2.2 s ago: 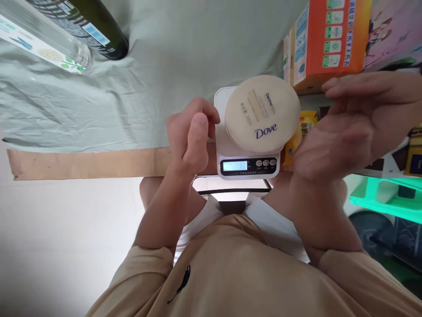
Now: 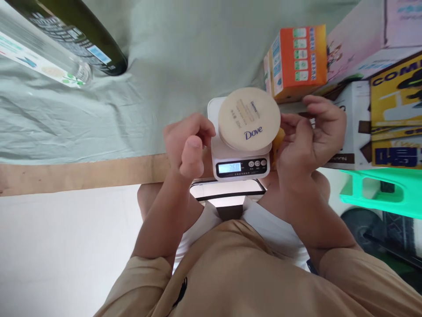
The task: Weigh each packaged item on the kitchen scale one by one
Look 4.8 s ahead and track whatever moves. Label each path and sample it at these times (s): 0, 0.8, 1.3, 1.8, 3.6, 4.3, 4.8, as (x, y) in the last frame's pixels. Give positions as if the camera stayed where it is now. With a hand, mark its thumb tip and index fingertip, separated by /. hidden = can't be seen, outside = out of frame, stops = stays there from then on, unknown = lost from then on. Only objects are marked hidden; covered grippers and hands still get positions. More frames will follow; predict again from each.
Dove cream jar: (249, 122) (238, 123) outside (315, 19) (328, 12) stops
dark green pump bottle: (79, 32) (79, 32) (79, 32) (79, 32) (165, 6) (313, 66) (284, 72)
left hand: (192, 131)/(212, 142) (149, 136)/(202, 142) (96, 124)/(182, 140) (29, 120)/(142, 137) unknown
right hand: (304, 118)/(300, 109) (229, 147)/(235, 106) (326, 29)/outside (277, 61)/outside (166, 109)/outside (271, 153)/(291, 73) unknown

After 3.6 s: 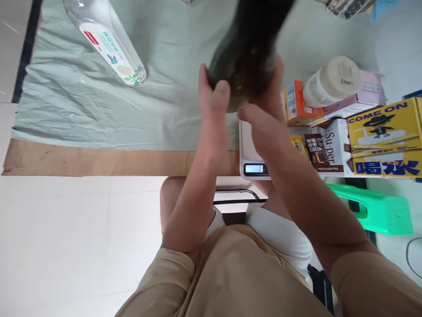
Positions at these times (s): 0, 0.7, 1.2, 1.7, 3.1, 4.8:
dark green pump bottle: (247, 55) (327, 101) (308, 102) (308, 102) (296, 103) (286, 48)
right hand: (239, 111)/(263, 22) (306, 147)/(315, 103) unknown

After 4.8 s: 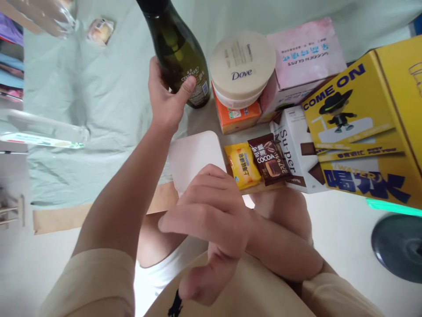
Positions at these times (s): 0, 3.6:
clear bottle with green label: (36, 130) (195, 143)

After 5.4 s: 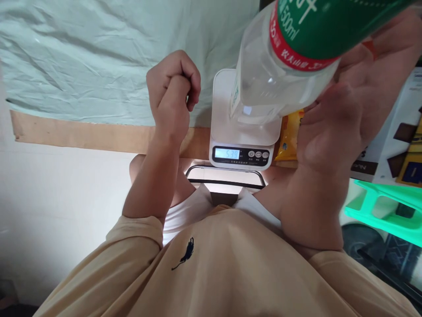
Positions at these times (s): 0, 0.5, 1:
left hand: (189, 54)/(199, 93) (195, 87)/(186, 96) (194, 48)/(196, 84)

